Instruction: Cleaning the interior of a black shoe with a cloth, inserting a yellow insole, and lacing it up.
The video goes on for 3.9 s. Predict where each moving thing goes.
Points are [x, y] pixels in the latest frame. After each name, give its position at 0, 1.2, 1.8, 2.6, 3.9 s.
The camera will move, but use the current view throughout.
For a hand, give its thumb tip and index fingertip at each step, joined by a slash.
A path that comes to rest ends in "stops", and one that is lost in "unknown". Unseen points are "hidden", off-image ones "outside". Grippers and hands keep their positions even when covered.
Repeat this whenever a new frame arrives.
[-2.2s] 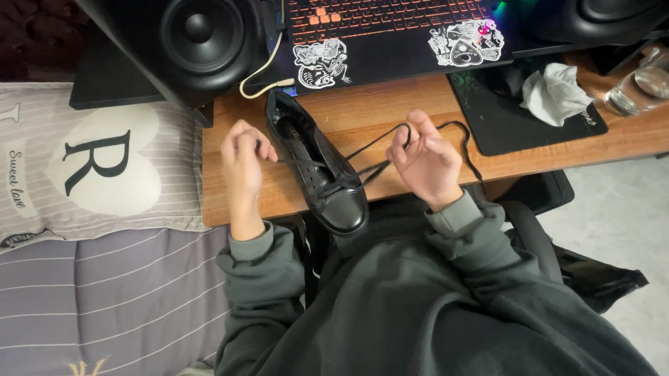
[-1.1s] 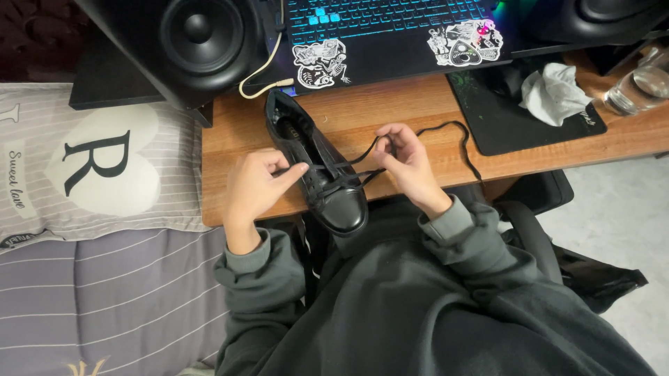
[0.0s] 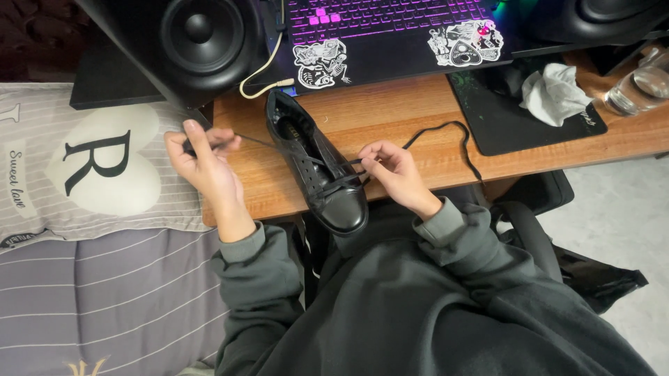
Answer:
black shoelace: [339, 180] [338, 181] [339, 181] [342, 187] [384, 182]
left hand: [185, 124]/[193, 139] [299, 134]/[298, 127] [321, 159]/[315, 162] [286, 128]/[285, 120] [352, 164]/[340, 169]
right hand: [362, 160]/[359, 154] [351, 168]/[346, 157] [355, 168]/[352, 154] [370, 195]/[372, 192] outside/[653, 184]

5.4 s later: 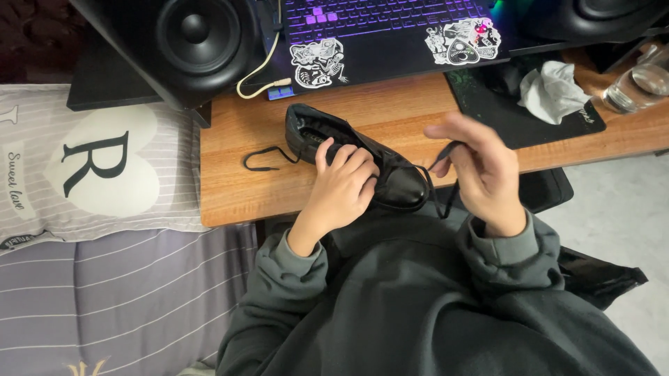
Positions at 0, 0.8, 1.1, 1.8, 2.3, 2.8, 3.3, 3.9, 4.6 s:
black shoelace: [410, 168] [372, 176] [366, 177] [367, 179] [365, 176] [363, 176] [386, 173] [372, 181] [362, 184]
left hand: [376, 178]/[372, 178] [363, 186]/[358, 182] [358, 185]/[357, 178] [357, 176]/[359, 173] [355, 175]/[361, 170] [355, 173]/[362, 168] [366, 177]/[364, 177] [349, 187]/[349, 185] [351, 187]/[353, 184]
right hand: [454, 142]/[447, 119] [373, 184]/[375, 178] [366, 182]/[370, 175] [371, 185]/[375, 181] [370, 181]/[378, 184] [362, 182]/[370, 182] [422, 172]/[424, 164] [410, 142]/[413, 126] [356, 179]/[353, 179]

